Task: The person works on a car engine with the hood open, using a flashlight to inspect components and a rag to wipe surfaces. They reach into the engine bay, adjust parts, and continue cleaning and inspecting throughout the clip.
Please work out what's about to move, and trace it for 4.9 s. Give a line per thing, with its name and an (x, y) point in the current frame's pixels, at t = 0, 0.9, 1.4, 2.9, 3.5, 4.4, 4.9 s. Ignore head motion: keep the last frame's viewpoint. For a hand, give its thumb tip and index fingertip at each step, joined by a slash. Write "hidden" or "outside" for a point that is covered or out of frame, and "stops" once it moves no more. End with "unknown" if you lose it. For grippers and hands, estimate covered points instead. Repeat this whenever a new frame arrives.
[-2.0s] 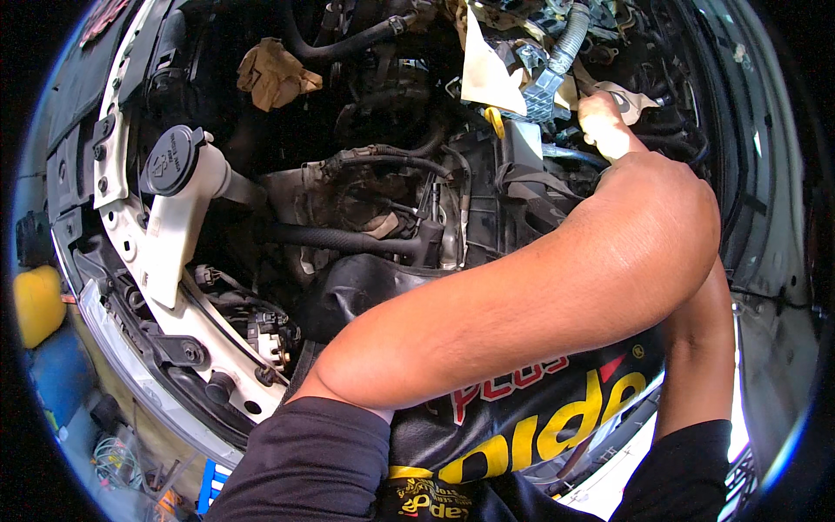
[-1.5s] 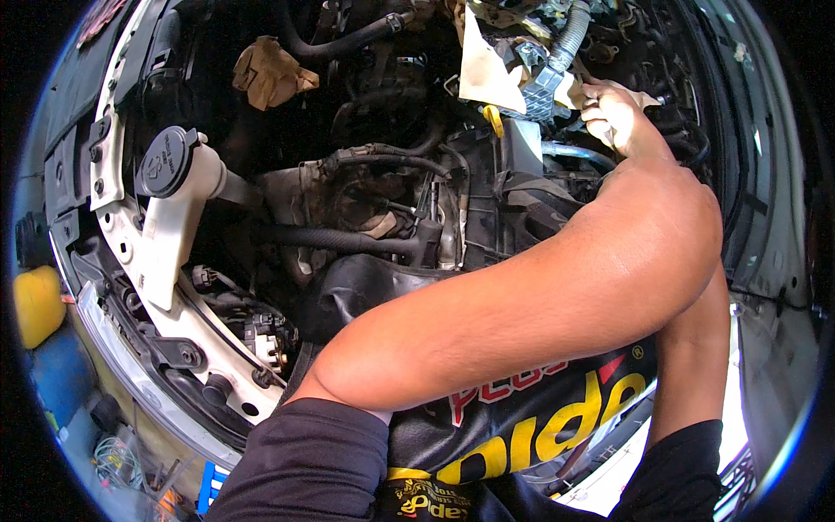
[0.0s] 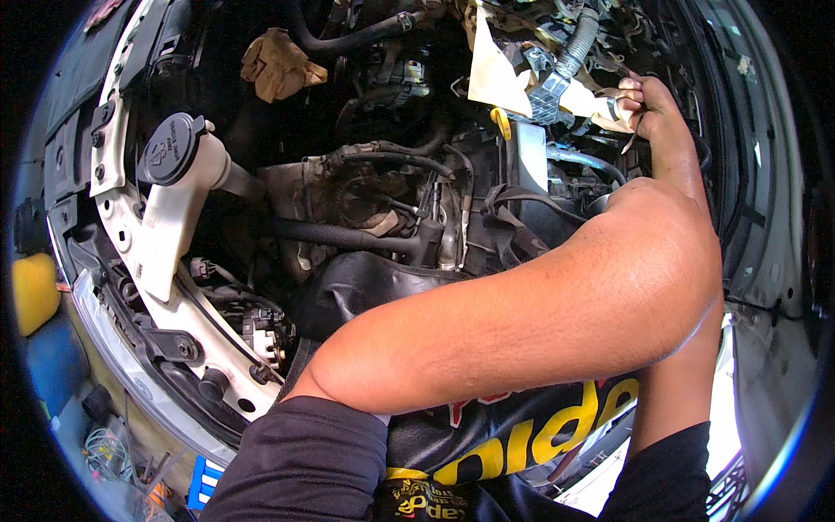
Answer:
long flat metal pry bar: (634, 129) hidden hidden hidden hidden (613, 139) hidden
black and silver flashlight: (599, 206) (603, 215) (602, 211) (604, 230) stops
left hand: (672, 259)/(675, 193) (667, 266)/(659, 212) (648, 278)/(641, 227) (662, 318)/(671, 291) (638, 344)/(654, 307) (649, 332)/(668, 307) (673, 327)/(692, 293)
right hand: (626, 75)/(630, 79) (595, 104)/(591, 84) (586, 93)/(586, 91) (574, 77)/(578, 85) (612, 88)/(606, 83) (611, 108)/(611, 86) (592, 102)/(591, 94)

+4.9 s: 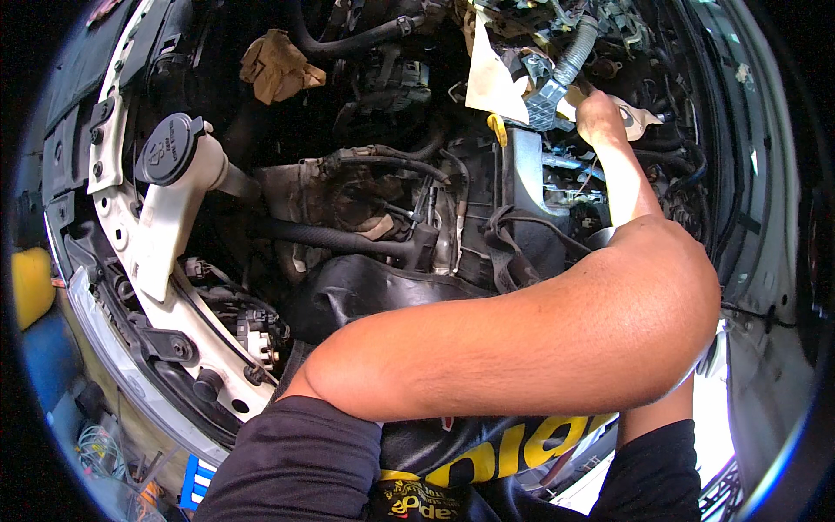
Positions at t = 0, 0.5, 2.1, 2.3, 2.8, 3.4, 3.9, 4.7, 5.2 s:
long flat metal pry bar: hidden hidden (606, 149) (614, 146) (583, 150) (612, 110) (644, 161) (667, 244) (666, 243)
black and silver flashlight: (600, 239) (601, 239) (598, 245) (601, 245) (597, 241) (604, 241) (585, 250) (561, 260) (566, 241)
left hand: (665, 334)/(685, 300) (665, 325)/(687, 279) (656, 305)/(648, 270) (664, 305)/(667, 274) (637, 324)/(647, 312) (650, 339)/(646, 318) (637, 336)/(644, 299) (569, 254)/(574, 212) (548, 247)/(549, 195)
right hand: (589, 109)/(588, 100) (580, 117)/(580, 120) (580, 111)/(580, 113) (579, 107)/(584, 109) (569, 110)/(563, 114) (599, 123)/(601, 98) (646, 155)/(636, 141) (683, 214)/(672, 179) (685, 228)/(680, 174)

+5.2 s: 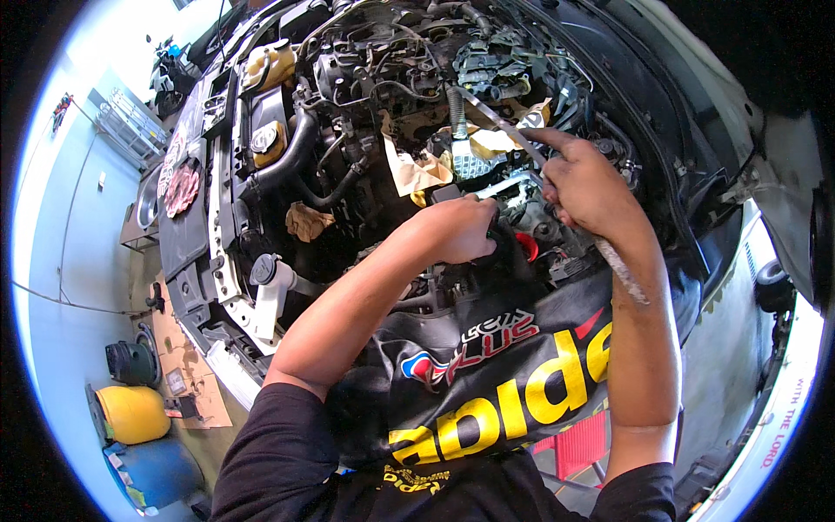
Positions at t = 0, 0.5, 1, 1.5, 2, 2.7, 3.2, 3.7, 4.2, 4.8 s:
long flat metal pry bar: (555, 187) (555, 204) (572, 215) (562, 205) (529, 199) (534, 213) (485, 196) (465, 199) (458, 189) (466, 198)
black and silver flashlight: (500, 238) (500, 237) (519, 234) (512, 225) (512, 225) (512, 225) hidden hidden hidden hidden
left hand: (490, 248)/(481, 216) (496, 245)/(483, 218) (508, 257)/(503, 220) (469, 223)/(455, 203) (382, 162)/(394, 162) (403, 166)/(419, 163) (422, 159)/(430, 164) (431, 147)/(443, 152) (395, 128)/(407, 108) (400, 122)/(416, 110)
right hand: (550, 166)/(532, 135) (546, 166)/(529, 139) (534, 151)/(526, 130) (528, 155)/(525, 137) (516, 180)/(505, 157) (533, 209)/(515, 181) (481, 193)/(473, 178) (454, 186)/(459, 185) (448, 186)/(454, 186) (463, 200)/(462, 192)

